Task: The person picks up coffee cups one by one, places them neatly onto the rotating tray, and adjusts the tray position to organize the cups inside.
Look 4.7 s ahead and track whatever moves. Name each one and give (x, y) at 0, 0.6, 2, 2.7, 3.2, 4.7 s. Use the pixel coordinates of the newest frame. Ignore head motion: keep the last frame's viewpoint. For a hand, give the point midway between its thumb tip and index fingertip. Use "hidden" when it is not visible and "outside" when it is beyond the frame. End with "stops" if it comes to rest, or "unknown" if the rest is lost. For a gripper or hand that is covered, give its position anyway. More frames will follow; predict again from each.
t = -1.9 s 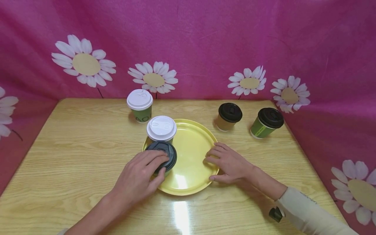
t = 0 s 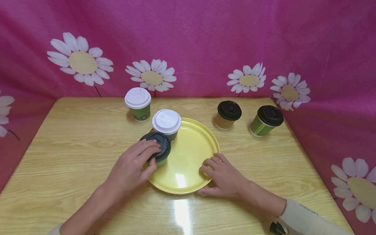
dark green cup with white lid: (167, 126) (170, 125) (175, 123) stops
green cup with black lid: (156, 149) (155, 146) (154, 140) (154, 139) stops
left hand: (160, 153) (159, 150) (156, 143) (151, 136) (131, 116) (141, 106)
right hand: (202, 180) (199, 183) (193, 187) (191, 188) stops

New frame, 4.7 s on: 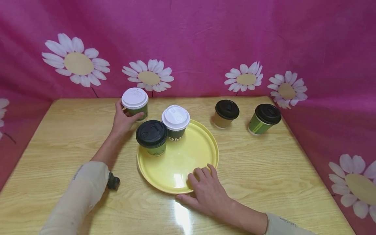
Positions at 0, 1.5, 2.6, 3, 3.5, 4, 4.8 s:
green cup with white lid: (136, 104) (106, 132) (130, 152) (139, 155) (149, 159) (158, 161) (160, 163)
left hand: (138, 106) (109, 132) (132, 152) (141, 155) (151, 159) (159, 162) (161, 163)

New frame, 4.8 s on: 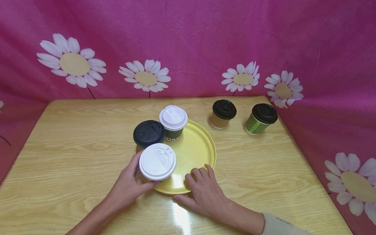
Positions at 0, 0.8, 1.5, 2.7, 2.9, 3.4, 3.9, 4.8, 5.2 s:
left hand: (158, 163) (159, 165) (159, 165) (140, 157) (156, 163) (168, 168) (167, 167) stops
right hand: (186, 189) (186, 189) (186, 190) (185, 190) (185, 190) (185, 190) (185, 190) (190, 184) (199, 172)

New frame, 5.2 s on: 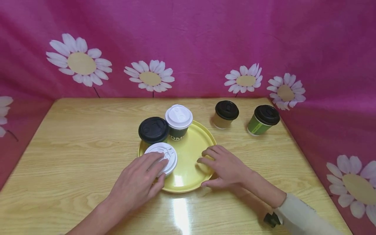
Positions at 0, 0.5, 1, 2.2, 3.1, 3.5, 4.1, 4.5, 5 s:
dark green cup with white lid: (179, 122) (179, 122) (180, 122) (185, 122) (188, 123) (189, 123) (190, 123) stops
green cup with black lid: (154, 133) (154, 133) (154, 132) (158, 127) (161, 126) (161, 125) (162, 125) stops
green cup with white lid: (161, 161) (161, 161) (160, 161) (157, 155) (154, 152) (154, 151) (153, 151) stops
left hand: (168, 165) (168, 165) (168, 165) (164, 159) (162, 154) (162, 155) (164, 158) (174, 168) (181, 182)
right hand: (201, 171) (207, 170) (207, 170) (203, 178) (199, 181) (198, 182) (197, 183) stops

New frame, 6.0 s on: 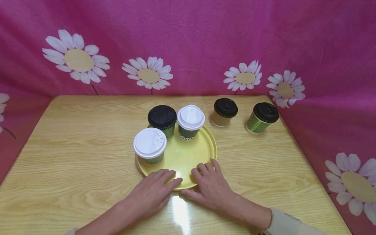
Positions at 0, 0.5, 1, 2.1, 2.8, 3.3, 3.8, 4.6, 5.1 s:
brown cup with black lid: (224, 112) (224, 112) (224, 112) (224, 112) (224, 112) (224, 112) (225, 112) (231, 115) (231, 125)
right hand: (192, 183) (191, 183) (192, 183) (227, 128) (231, 121) (228, 116) (226, 112) (232, 115) (233, 124)

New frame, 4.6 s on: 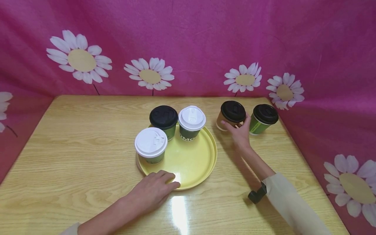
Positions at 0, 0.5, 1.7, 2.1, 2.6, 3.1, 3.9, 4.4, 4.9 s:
brown cup with black lid: (231, 116) (232, 125) (201, 146) (193, 154) (187, 157) (184, 158) (181, 162) (178, 164) (177, 165)
left hand: (178, 184) (178, 184) (177, 184) (178, 185) (177, 184) (177, 185) (178, 172) stops
right hand: (232, 116) (233, 125) (205, 146) (197, 152) (192, 156) (189, 157) (184, 161) (180, 164) (180, 164)

